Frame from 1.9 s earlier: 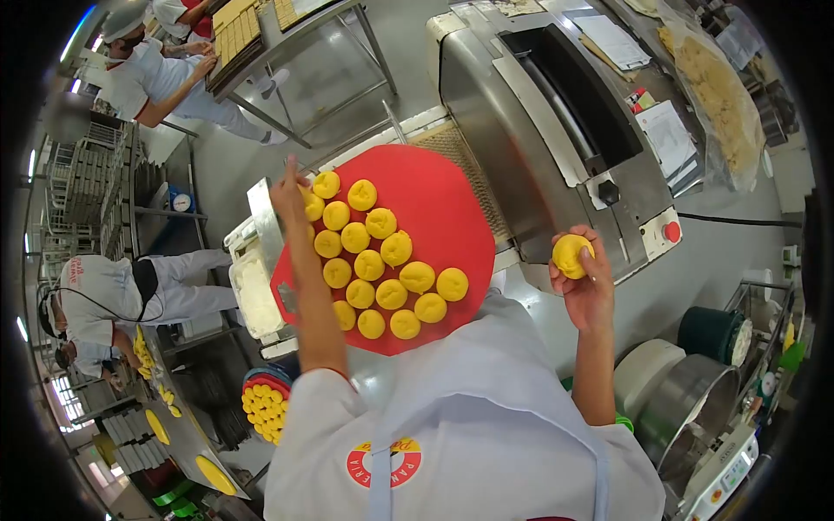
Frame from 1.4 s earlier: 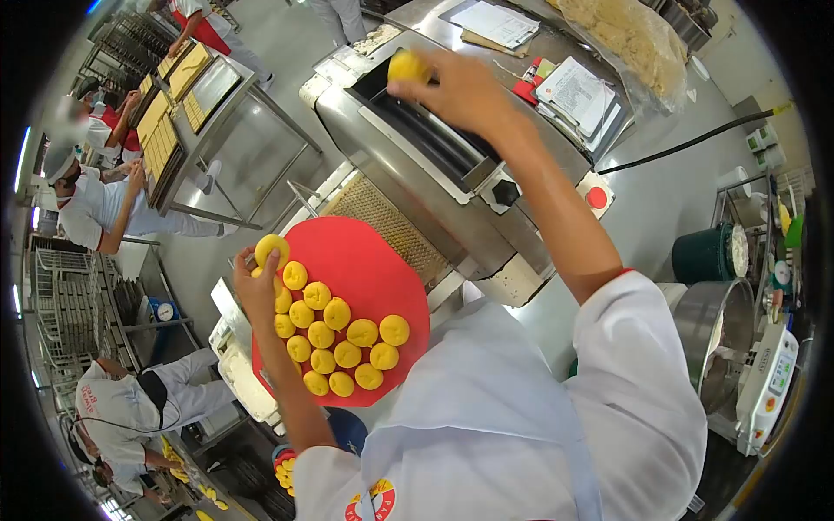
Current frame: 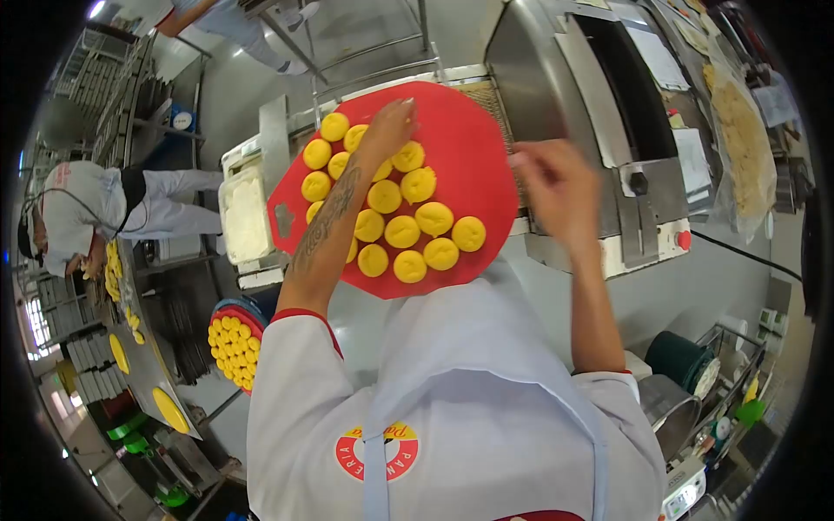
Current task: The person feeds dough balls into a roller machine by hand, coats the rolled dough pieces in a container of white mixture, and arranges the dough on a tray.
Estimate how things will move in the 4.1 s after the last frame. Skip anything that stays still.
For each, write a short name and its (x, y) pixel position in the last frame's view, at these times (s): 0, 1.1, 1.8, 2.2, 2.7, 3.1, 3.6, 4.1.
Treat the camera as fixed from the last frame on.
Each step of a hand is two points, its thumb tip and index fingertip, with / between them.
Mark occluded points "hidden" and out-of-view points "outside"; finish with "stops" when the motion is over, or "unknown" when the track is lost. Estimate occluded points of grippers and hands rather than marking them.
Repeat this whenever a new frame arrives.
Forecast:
pair of yellow dough balls: (403, 148) (458, 96) (716, 95) (691, 137) hidden hidden hidden hidden
bunch of yellow dough balls: (336, 138) (353, 146) (417, 142) (547, 149) (541, 197) (537, 199) (651, 143) hidden
left hand: (416, 123)/(408, 109) (360, 149)/(343, 127) (420, 121)/(398, 104) (562, 142)/(543, 108) (552, 142)/(568, 141) (557, 112)/(575, 124) (619, 116)/(619, 113) (406, 221)/(406, 202)
right hand: (522, 152)/(528, 140) (465, 75)/(473, 60) (721, 86)/(727, 74) (696, 146)/(699, 121) (641, 77)/(645, 66) (708, 108)/(707, 92) (656, 154)/(673, 112) (707, 122)/(698, 110)

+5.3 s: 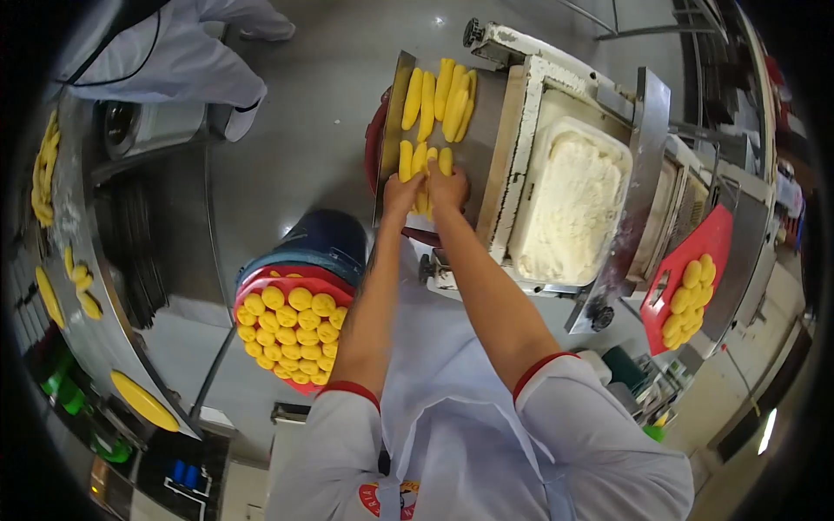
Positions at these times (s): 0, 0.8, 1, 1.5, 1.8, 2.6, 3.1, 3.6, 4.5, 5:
bunch of rolled dough pieces: (424, 169) (434, 119) (443, 161) (735, 291) (614, 260) (501, 436) hidden hidden hidden hidden
bunch of rolled dough pieces: (452, 99) (452, 99) (452, 99) hidden hidden hidden hidden (461, 106) (530, 182) (651, 246)
bunch of rolled dough pieces: (418, 100) (418, 100) (418, 100) hidden hidden hidden hidden (419, 112) (418, 96) (363, 111)
left hand: (422, 172)/(416, 175) (431, 137)/(429, 123) (435, 185)/(429, 161) (673, 233)/(687, 162) (565, 245)/(563, 231) (411, 388)/(389, 328) (111, 318)/(123, 287) (433, 155)/(405, 140) (444, 117)/(413, 97) (467, 145)/(442, 121)
right hand: (430, 162)/(443, 169) (437, 124)/(460, 128) (439, 167)/(467, 166) (718, 282)/(730, 257) (591, 271)/(595, 244) (603, 325)/(584, 307) (90, 328)/(118, 308) (446, 123)/(490, 118) (599, 184)/(589, 160) (680, 284)/(694, 266)

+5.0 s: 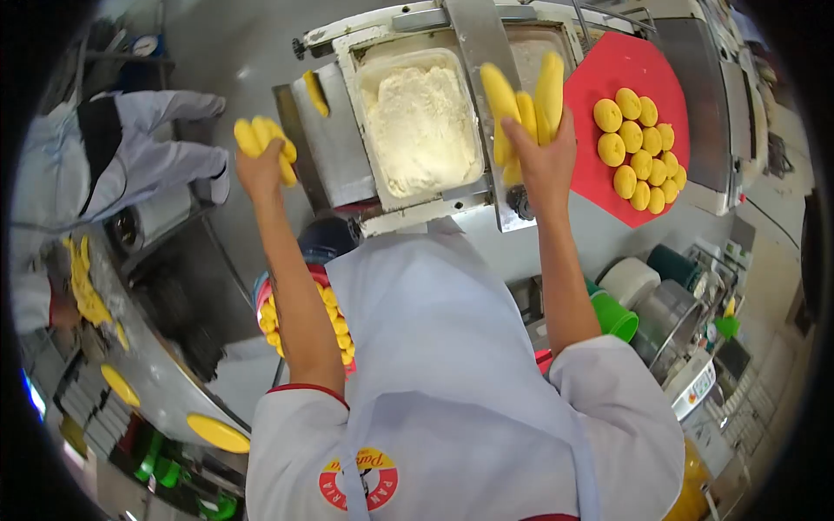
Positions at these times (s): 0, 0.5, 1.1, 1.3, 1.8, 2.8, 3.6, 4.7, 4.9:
bunch of rolled dough pieces: (524, 111) (417, 89) (406, 145) (199, 198) (101, 293) (101, 293) (101, 293) hidden hidden
bunch of rolled dough pieces: (265, 143) (369, 84) (306, 208) (183, 295) (102, 307) (102, 307) (102, 307) hidden hidden
rolled dough piece: (315, 94) (315, 94) (315, 94) (315, 94) (315, 94) (422, 142) (107, 278) hidden hidden
pair of yellow dough balls: hidden hidden hidden hidden hidden hidden hidden (701, 139) (661, 148)
bunch of yellow dough balls: hidden hidden hidden hidden hidden hidden hidden (598, 138) (612, 118)
left hand: (284, 137)/(271, 132) (407, 128)/(389, 109) (258, 281)/(261, 260) (145, 363)/(143, 354) (269, 190)/(265, 182) (337, 255)/(330, 236) (300, 340)/(294, 330) (615, 134)/(597, 110) (632, 111)/(612, 81)
right hand: (505, 123)/(539, 98) (446, 130)/(444, 100) (356, 191)/(347, 157) (128, 322)/(119, 287) (298, 213)/(300, 210) (451, 152)/(434, 142) (127, 372)/(112, 343) (701, 138)/(697, 115) (667, 153)/(669, 127)

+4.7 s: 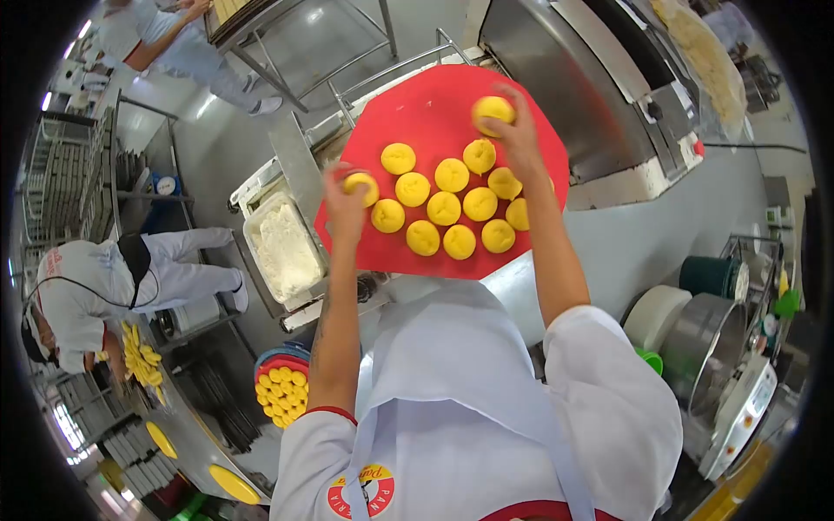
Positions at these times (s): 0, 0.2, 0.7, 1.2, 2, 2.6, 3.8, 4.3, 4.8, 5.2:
pair of yellow dough balls: (493, 116) (482, 154) (688, 31) outside hidden hidden hidden hidden hidden hidden
bunch of yellow dough balls: (360, 189) (377, 164) (407, 189) (390, 162) (615, 94) (629, 125) hidden hidden hidden hidden
pair of yellow dough balls: hidden hidden hidden hidden hidden hidden (459, 166) outside (682, 26) (687, 65)
bunch of yellow dough balls: hidden hidden hidden hidden hidden hidden (413, 243) (442, 200) (492, 213) (619, 118)
left hand: (373, 177)/(356, 168) (390, 148)/(373, 134) (412, 204)/(402, 168) (401, 172)/(377, 158) (622, 79)/(600, 58) (626, 99)/(607, 69) (433, 237)/(390, 222) (442, 210)/(421, 196) (484, 206)/(455, 195) (611, 119)/(582, 96)
right hand: (472, 116)/(483, 95) (485, 155)/(491, 128) (681, 21)/(687, 22) outside (668, 7)/outside (680, 26)/(670, 17) (464, 176)/(458, 154) outside (685, 11)/(683, 2) (676, 83)/(665, 56)

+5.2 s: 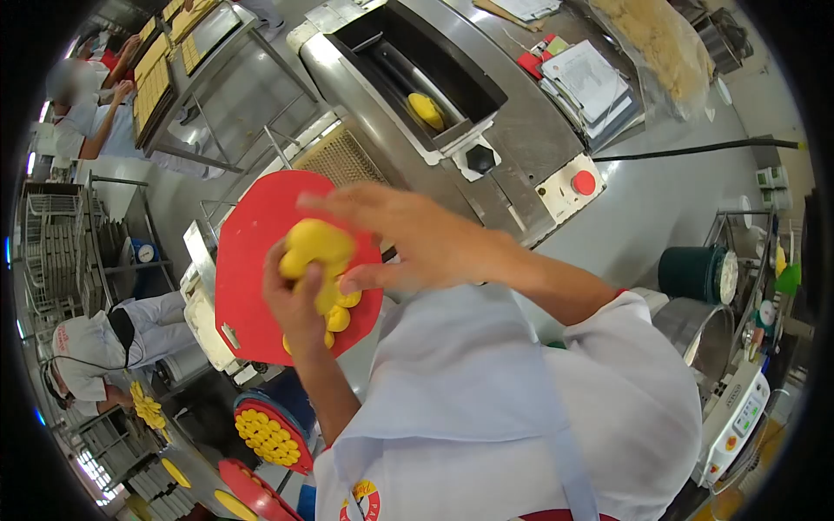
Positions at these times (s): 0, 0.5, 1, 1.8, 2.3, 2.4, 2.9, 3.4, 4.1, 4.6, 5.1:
bunch of yellow dough balls: (317, 258) (342, 256) (345, 260) (341, 264) (336, 45) (332, 68) hidden hidden hidden hidden hidden
pair of yellow dough balls: (297, 328) (297, 328) (297, 328) (294, 331) (251, 318) (253, 299) (419, 99) hidden hidden hidden hidden
yellow dough ball: (314, 292) (314, 292) (314, 292) (314, 292) (314, 292) (314, 292) (315, 298) (411, 13) hidden hidden hidden
yellow dough ball: (348, 293) (348, 293) (348, 293) (348, 293) (348, 293) (348, 293) (348, 293) (349, 293) (433, 72) hidden hidden
yellow dough ball: (336, 318) (336, 318) (336, 318) (336, 318) (336, 318) (336, 318) (336, 318) (336, 318) (336, 318) (330, 318) outside
pair of yellow dough balls: hidden hidden hidden hidden hidden hidden hidden hidden (319, 345) (298, 345) (300, 333)
left hand: (304, 264)/(284, 240) (335, 237)/(319, 200) (307, 232)/(336, 212) (296, 332)/(278, 325) (253, 303)/(241, 300) (242, 285)/(235, 275) (322, 301)/(302, 282) (352, 298)/(329, 272) (323, 312)/(293, 288) (285, 333)/(283, 322) (303, 324)/(294, 312)
right hand: (365, 183)/(358, 134) (371, 49)/(384, 35) (402, 76)/(417, 59) (346, 263)/(349, 229) (379, 45)/(400, 8) (316, 142)/(321, 76) (430, 75)/(432, 51) (387, 34)/(421, 4) (418, 100)/(426, 55) (326, 323)/(320, 285) outside

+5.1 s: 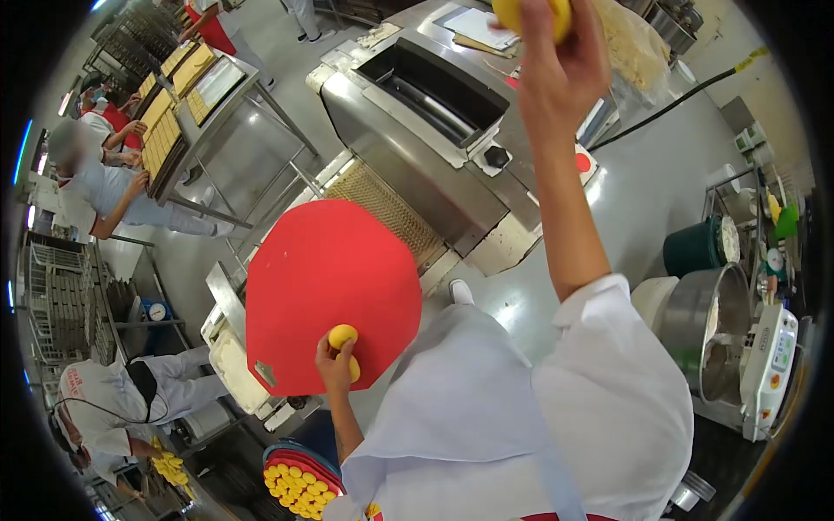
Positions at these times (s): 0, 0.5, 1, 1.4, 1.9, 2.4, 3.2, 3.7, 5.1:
red plastic tray: (331, 297) (331, 297) (331, 297) (333, 299) (329, 303) (419, 510) outside outside hidden
yellow dough ball: (532, 13) (434, 84) hidden hidden hidden hidden hidden hidden hidden
pair of yellow dough balls: (345, 350) (397, 294) (388, 278) (394, 65) hidden hidden hidden hidden hidden
left hand: (348, 340)/(337, 330) (352, 261)/(364, 241) (361, 274)/(355, 246) (299, 384)/(291, 381) (333, 375)/(334, 368) outside outside outside (258, 360)/(264, 360)
right hand: (497, 8)/outside (412, 176)/(406, 145) (397, 266)/(393, 231) (402, 57)/(410, 47) (418, 252)/(414, 242) (397, 460)/(370, 449) outside outside (256, 359)/(268, 350)

